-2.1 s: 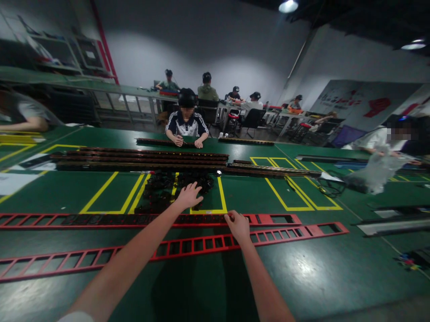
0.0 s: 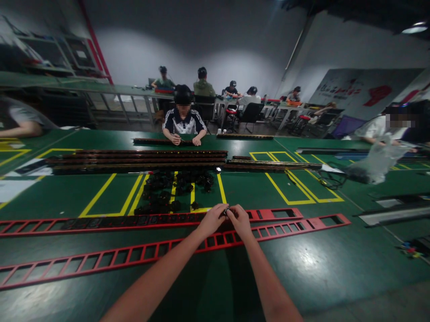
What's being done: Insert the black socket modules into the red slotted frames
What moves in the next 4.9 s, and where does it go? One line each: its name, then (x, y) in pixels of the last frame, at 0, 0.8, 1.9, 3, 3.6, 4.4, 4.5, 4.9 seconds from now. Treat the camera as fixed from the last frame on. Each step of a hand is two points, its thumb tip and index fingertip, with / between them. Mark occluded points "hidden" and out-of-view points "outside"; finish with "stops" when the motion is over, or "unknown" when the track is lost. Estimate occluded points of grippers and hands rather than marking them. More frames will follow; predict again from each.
left hand: (224, 216)/(230, 207) (224, 214)/(228, 206) (229, 221)/(231, 215) stops

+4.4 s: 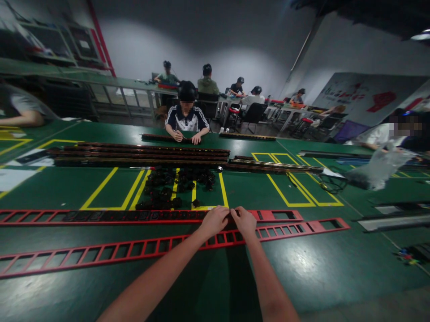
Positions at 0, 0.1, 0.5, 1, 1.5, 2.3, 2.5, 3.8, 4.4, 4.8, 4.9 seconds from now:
black socket module: hidden hidden hidden hidden hidden (198, 183) (199, 184) (234, 216) stops
left hand: (226, 219)/(233, 215) (226, 219)/(232, 215) (228, 219)/(232, 215) (228, 219)/(233, 215) (225, 207)/(228, 205) (197, 189)/(199, 190) (201, 190)/(202, 190) (238, 221)/(241, 212) stops

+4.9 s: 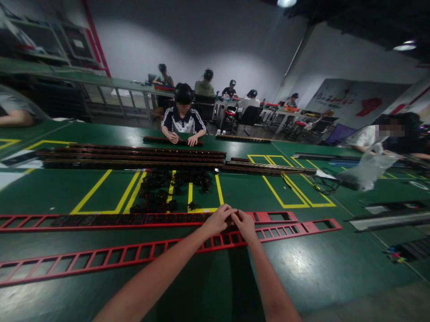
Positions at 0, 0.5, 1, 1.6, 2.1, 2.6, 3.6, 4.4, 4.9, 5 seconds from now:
black socket module: (230, 217) (232, 215) (234, 216) (235, 217) (240, 214) (239, 211) (238, 215) stops
left hand: (232, 222)/(239, 211) (236, 219)/(237, 211) (232, 216)/(235, 216) (231, 218)/(234, 218) (230, 222)/(238, 215) (231, 223)/(237, 220) (232, 220)/(234, 222) (231, 220)/(234, 221) (232, 222)/(239, 217) (232, 221)/(239, 217)
right hand: (233, 213)/(233, 217) (237, 213)/(236, 216) (236, 215)/(237, 220) (236, 216)/(236, 220) (244, 211)/(238, 209) (243, 213)/(238, 206) (240, 218)/(236, 212) (240, 218)/(235, 213) (243, 214)/(238, 210) (244, 213)/(239, 210)

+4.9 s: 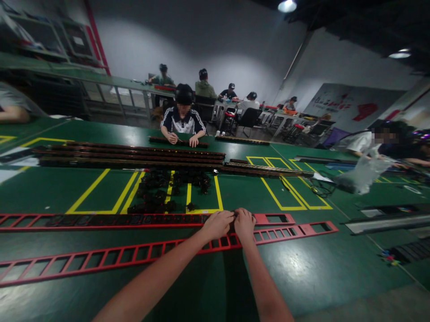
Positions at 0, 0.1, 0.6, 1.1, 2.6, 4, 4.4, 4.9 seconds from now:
black socket module: hidden hidden hidden hidden (202, 183) (238, 219) (241, 217) (244, 216)
left hand: (229, 225)/(237, 220) (229, 224)/(236, 219) (228, 224)/(235, 221) (229, 224)/(235, 220) (202, 187)/(202, 184) (238, 223)/(242, 218) (234, 224)/(244, 215) (237, 224)/(242, 220)

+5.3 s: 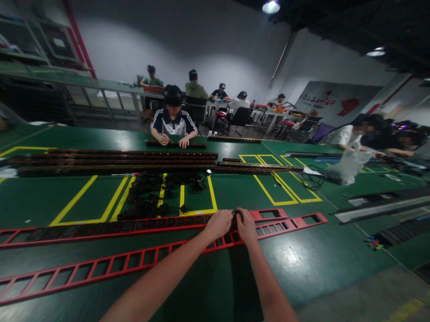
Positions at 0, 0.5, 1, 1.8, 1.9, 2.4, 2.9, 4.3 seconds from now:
left hand: (231, 218)/(235, 216) (231, 219)/(236, 215) (231, 220)/(236, 214) (231, 219)/(236, 214) (230, 220)/(236, 214) (231, 221)/(236, 217) (220, 217)/(223, 207) (179, 203)/(178, 197)

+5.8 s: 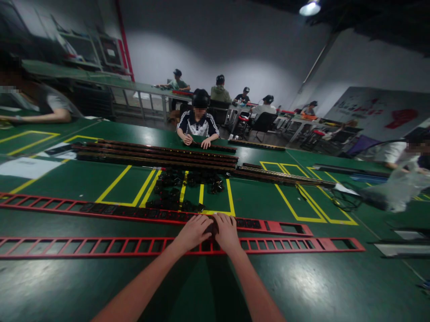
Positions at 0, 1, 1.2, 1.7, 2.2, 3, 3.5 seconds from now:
black socket module: (212, 228) (207, 239) (206, 241) (206, 245) (206, 245) (205, 246) (209, 243)
left hand: (208, 233)/(213, 223) (205, 245)/(208, 236) (205, 249)/(210, 239) (206, 254)/(211, 240) (208, 255)/(211, 240) (208, 254)/(212, 242) (206, 252)/(215, 240)

